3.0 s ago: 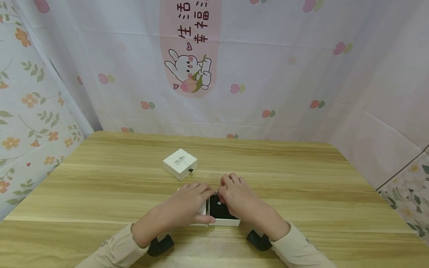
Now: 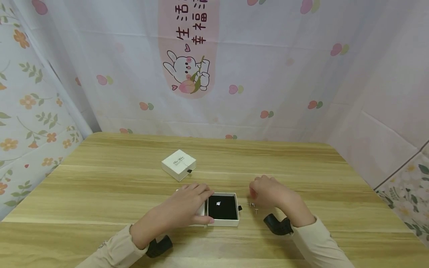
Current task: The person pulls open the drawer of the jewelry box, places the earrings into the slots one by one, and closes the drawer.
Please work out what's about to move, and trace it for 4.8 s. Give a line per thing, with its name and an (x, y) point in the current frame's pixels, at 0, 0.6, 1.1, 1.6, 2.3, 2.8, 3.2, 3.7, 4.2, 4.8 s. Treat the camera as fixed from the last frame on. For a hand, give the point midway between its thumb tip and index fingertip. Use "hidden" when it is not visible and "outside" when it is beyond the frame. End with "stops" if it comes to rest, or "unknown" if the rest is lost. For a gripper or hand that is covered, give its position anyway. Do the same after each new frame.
small silver stud earring: (253, 205) (251, 204) (251, 204) (250, 203) (249, 203) (249, 202) (249, 200) (248, 199) (247, 196) (246, 193)
right hand: (257, 201) (258, 206) (258, 207) (257, 206) (260, 200) (257, 202) (256, 201) (254, 200) (251, 195) (250, 193)

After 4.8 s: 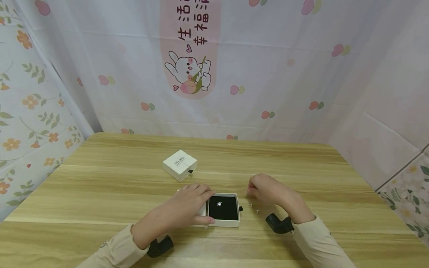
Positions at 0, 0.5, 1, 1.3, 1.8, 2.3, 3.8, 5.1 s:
small silver stud earring: (247, 194) (245, 190) (242, 189) (236, 193) (222, 203) (217, 210) (220, 212) (220, 214)
right hand: (251, 194) (252, 191) (248, 190) (242, 193) (228, 203) (223, 210) (225, 213) (227, 212)

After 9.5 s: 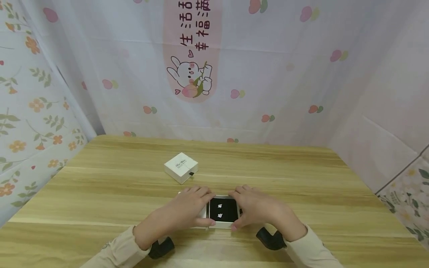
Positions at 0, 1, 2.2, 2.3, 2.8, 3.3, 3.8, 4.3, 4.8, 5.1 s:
left hand: (217, 209) (208, 204) (187, 210) stops

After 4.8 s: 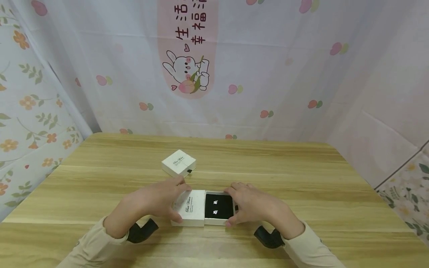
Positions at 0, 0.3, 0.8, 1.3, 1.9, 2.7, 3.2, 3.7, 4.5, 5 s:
white jewelry box drawer with black lining: (219, 208) (219, 208) (217, 209) (215, 208) (215, 208) (214, 208) (213, 209) (213, 208) stops
small silver stud earring: (215, 203) (215, 203) (212, 203) (211, 202) (210, 202) (207, 202) (206, 202) (205, 202) hidden hidden
small silver stud earring: (215, 212) (215, 212) (212, 213) (211, 212) (209, 212) (207, 212) (206, 212) (205, 211) hidden hidden
right hand: (227, 209) (227, 209) (224, 209) (222, 208) (221, 208) (218, 207) (217, 208) (215, 208) (209, 208) (208, 208)

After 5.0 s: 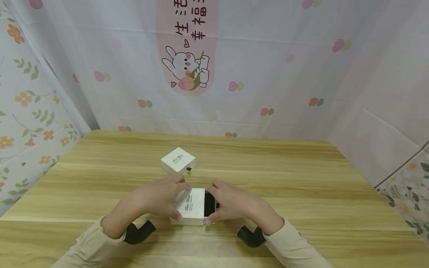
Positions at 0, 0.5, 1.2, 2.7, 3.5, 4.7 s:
right hand: (208, 207) (209, 198) (222, 205) (222, 209) (218, 208) (212, 209)

